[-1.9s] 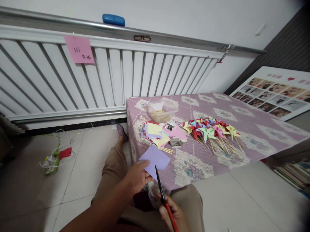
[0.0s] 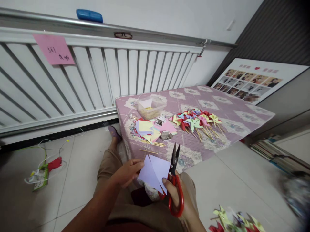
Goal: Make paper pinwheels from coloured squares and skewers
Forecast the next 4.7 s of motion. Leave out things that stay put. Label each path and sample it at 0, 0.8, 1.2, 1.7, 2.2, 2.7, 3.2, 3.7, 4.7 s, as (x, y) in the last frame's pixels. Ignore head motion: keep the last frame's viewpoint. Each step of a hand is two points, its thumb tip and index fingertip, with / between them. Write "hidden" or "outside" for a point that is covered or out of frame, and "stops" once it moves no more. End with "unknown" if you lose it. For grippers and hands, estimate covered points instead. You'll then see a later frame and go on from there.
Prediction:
purple paper square: (155, 173) (148, 161) (140, 153) (140, 153) (141, 155) (142, 155) (141, 156) (135, 152) (152, 168)
red-handled scissors: (169, 181) (172, 176) (155, 189) (151, 190) (152, 190) (152, 190) (152, 190) (153, 192) (169, 170)
left hand: (146, 164)/(150, 169) (146, 161)/(145, 161) (138, 155)/(136, 153) (138, 156)/(137, 154) (138, 157)/(138, 155) (138, 157)/(137, 156) (138, 158)/(137, 156) (133, 154)/(131, 153) (140, 164)/(146, 166)

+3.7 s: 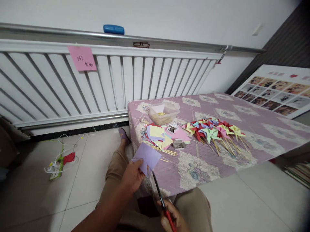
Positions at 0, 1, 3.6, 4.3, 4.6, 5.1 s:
purple paper square: (146, 158) (163, 177) (151, 161) (150, 161) (141, 157) (150, 166)
red-handled scissors: (163, 204) (184, 184) (161, 199) (164, 199) (187, 177) (205, 160)
left hand: (144, 159)/(142, 158) (152, 172)/(158, 174) (152, 163)/(152, 160) (151, 163)/(150, 160) (143, 161)/(141, 156) (149, 168)/(148, 165)
right hand: (162, 215)/(156, 202) (171, 182)/(173, 181) (159, 208)/(152, 200) (162, 215)/(155, 201) unknown

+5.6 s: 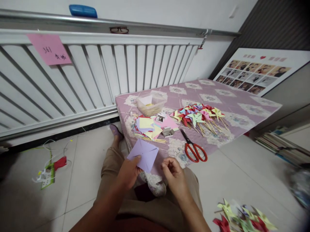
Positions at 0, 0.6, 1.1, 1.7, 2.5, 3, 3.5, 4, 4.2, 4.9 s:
purple paper square: (143, 154) (145, 158) (151, 174) (155, 163) (150, 167) (151, 166) (154, 166) (154, 167) stops
left hand: (143, 155)/(143, 152) (143, 159)/(145, 159) (146, 169)/(146, 167) (142, 164)/(149, 159) (150, 162)/(152, 162) (150, 161)/(154, 161) (151, 166)/(155, 166) (151, 170)/(153, 169) (153, 170)/(153, 169) (154, 172)/(154, 171)
right hand: (163, 162)/(163, 163) (162, 163)/(162, 161) (157, 165)/(157, 165) (164, 162)/(164, 165) (160, 168)/(165, 157) (159, 179)/(153, 173) (157, 179)/(155, 180) (157, 176)/(158, 182) (157, 174)/(159, 181) (159, 174)/(162, 181)

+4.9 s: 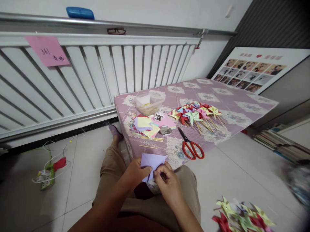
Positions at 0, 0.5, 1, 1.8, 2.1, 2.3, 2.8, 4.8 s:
purple paper square: (152, 166) (152, 167) (152, 174) (154, 164) (154, 163) stops
left hand: (151, 169)/(151, 168) (147, 168)/(148, 166) (146, 174)/(158, 156) (147, 157)/(146, 149) (154, 166)/(155, 160) (153, 164)/(155, 161) (154, 163)/(154, 161) (153, 164)/(153, 165)
right hand: (155, 171)/(158, 178) (163, 165)/(167, 159) (152, 174)/(149, 172) (155, 162)/(153, 160) (155, 162)/(153, 160) (155, 162)/(154, 161) (156, 161)/(154, 158) (156, 168)/(160, 175)

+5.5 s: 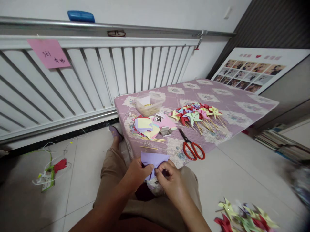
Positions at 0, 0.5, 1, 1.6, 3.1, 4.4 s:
left hand: (152, 166)/(153, 167) (152, 168)/(152, 171) (151, 169)/(148, 171) (151, 165)/(151, 159) (149, 160)/(148, 159) unknown
right hand: (157, 168)/(160, 176) (161, 164)/(160, 158) (154, 168)/(151, 166) (158, 161)/(157, 158) (159, 164)/(160, 163) (154, 165)/(157, 171)

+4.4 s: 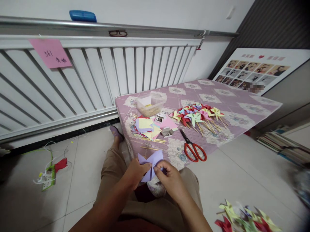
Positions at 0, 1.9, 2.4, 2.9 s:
right hand: (155, 167)/(158, 173) (162, 160)/(163, 163) (161, 170)/(155, 170) (159, 173)/(151, 169)

